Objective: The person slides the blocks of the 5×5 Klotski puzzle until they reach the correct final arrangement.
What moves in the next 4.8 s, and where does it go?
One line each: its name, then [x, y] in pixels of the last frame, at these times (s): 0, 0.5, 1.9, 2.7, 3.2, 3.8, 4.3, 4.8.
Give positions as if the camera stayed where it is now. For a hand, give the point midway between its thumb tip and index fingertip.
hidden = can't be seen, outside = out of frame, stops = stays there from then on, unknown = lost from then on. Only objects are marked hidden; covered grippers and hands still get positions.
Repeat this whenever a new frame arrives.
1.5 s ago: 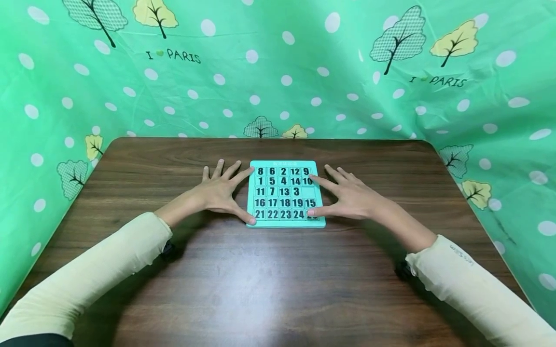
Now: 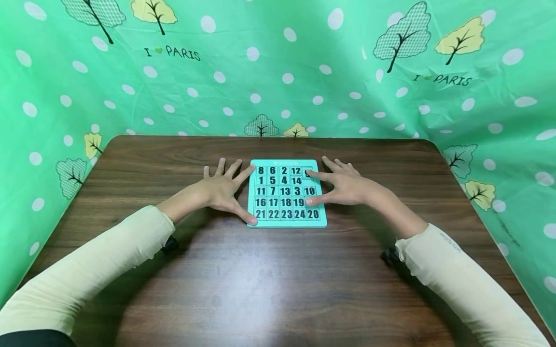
number 5 tile: [273, 180] [273, 180] [273, 180] [273, 180] [272, 181] [284, 180] stops
right hand: [316, 187] [314, 189] [304, 186] [304, 193] [289, 193] [295, 192] [281, 182] [279, 189]

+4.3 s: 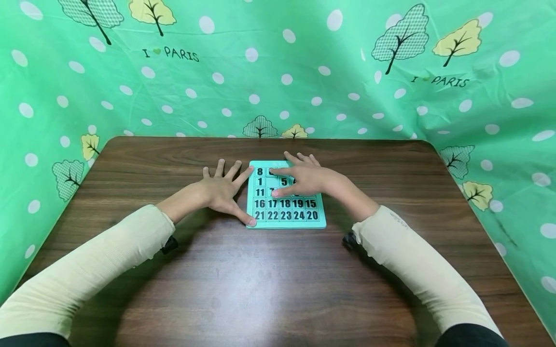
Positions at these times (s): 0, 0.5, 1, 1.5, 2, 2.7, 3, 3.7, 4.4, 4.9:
number 6 tile: [272, 172] [272, 181] [272, 181] [272, 181] [272, 181] [273, 181] [264, 182] [269, 180] stops
number 8 tile: [260, 172] [260, 172] [264, 171] [272, 171] [272, 171] [272, 171] [272, 171] [273, 174] [279, 183] [282, 181]
number 1 tile: [260, 181] [260, 181] [260, 181] [260, 181] [261, 176] [270, 170] stops
right hand: [280, 182] [278, 190] [272, 184] [277, 188] [272, 192] [284, 197] [274, 197] [284, 191] [293, 198] [302, 186]

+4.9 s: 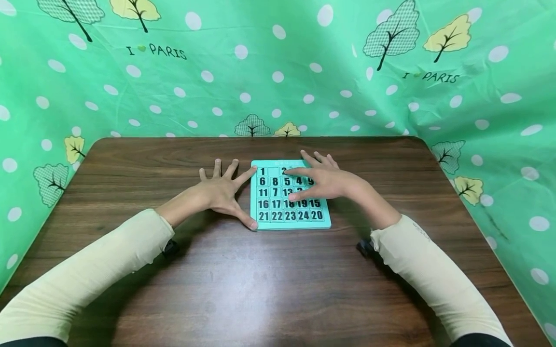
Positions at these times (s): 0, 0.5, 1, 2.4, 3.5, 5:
number 13 tile: [288, 192] [288, 192] [288, 192] [288, 192] [289, 192] [300, 192]
right hand: [295, 186] [289, 186] [311, 189] [306, 186] [304, 205] [299, 198]

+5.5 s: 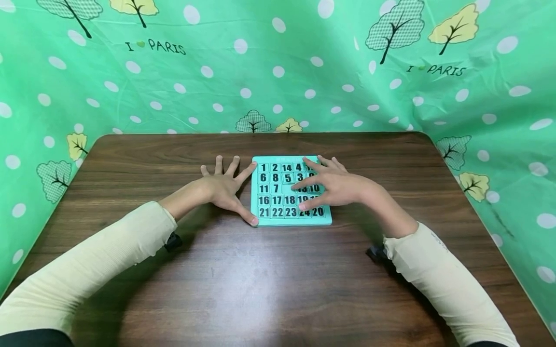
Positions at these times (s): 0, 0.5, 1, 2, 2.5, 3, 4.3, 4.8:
number 4 tile: [298, 167] [298, 167] [298, 167] [299, 167] [287, 168] [287, 168] [288, 177] [288, 178]
number 3 tile: [300, 177] [300, 177] [300, 177] [300, 177] [300, 177] [299, 168] [299, 168] [293, 168]
right hand: [304, 199] [302, 199] [309, 187] [307, 179] [304, 184] [308, 182] [298, 186] [303, 180]

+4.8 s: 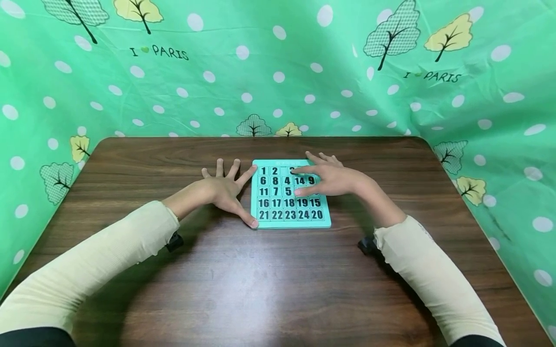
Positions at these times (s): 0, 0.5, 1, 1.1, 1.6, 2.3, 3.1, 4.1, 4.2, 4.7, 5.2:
number 9 tile: [311, 180] [311, 180] [311, 180] [311, 180] [311, 180] [311, 180] [311, 180] [311, 180] [311, 180] [301, 180] [299, 180]
number 14 tile: [300, 180] [299, 181] [298, 171] [298, 171] [298, 171] [298, 171] [288, 171] stops
number 4 tile: [288, 180] [288, 180] [288, 180] [288, 181] [299, 180] [299, 180] [299, 180] [298, 171] stops
number 3 tile: [293, 171] [287, 171] [287, 171] [287, 171] [287, 171] [288, 179] stops
right hand: [302, 183] [309, 188] [300, 187] [298, 192] [307, 190] [298, 189] [301, 183] [314, 185] [317, 186] [314, 191] [316, 182]

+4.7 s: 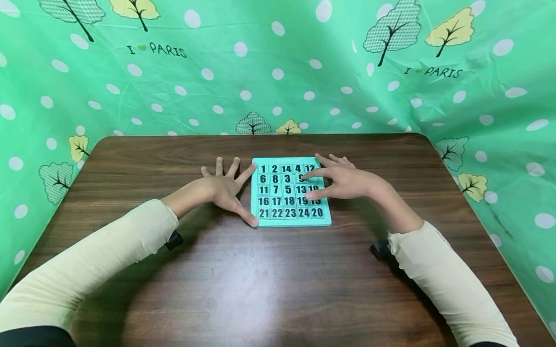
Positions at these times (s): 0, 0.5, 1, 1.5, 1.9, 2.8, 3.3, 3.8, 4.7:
number 9 tile: [301, 178] [299, 178] [299, 178] [299, 178] [299, 178] [299, 178] [299, 178] [289, 178] [287, 179]
number 14 tile: [287, 169] [287, 169] [287, 169] [287, 169] [287, 169] [287, 169] [287, 169] [287, 169] [299, 178]
number 4 tile: [298, 168] [298, 168] [298, 168] [306, 168] stops
right hand: [314, 189] [316, 180] [317, 186] [313, 180] [308, 178] [300, 190] [301, 182] [304, 189] [311, 187]

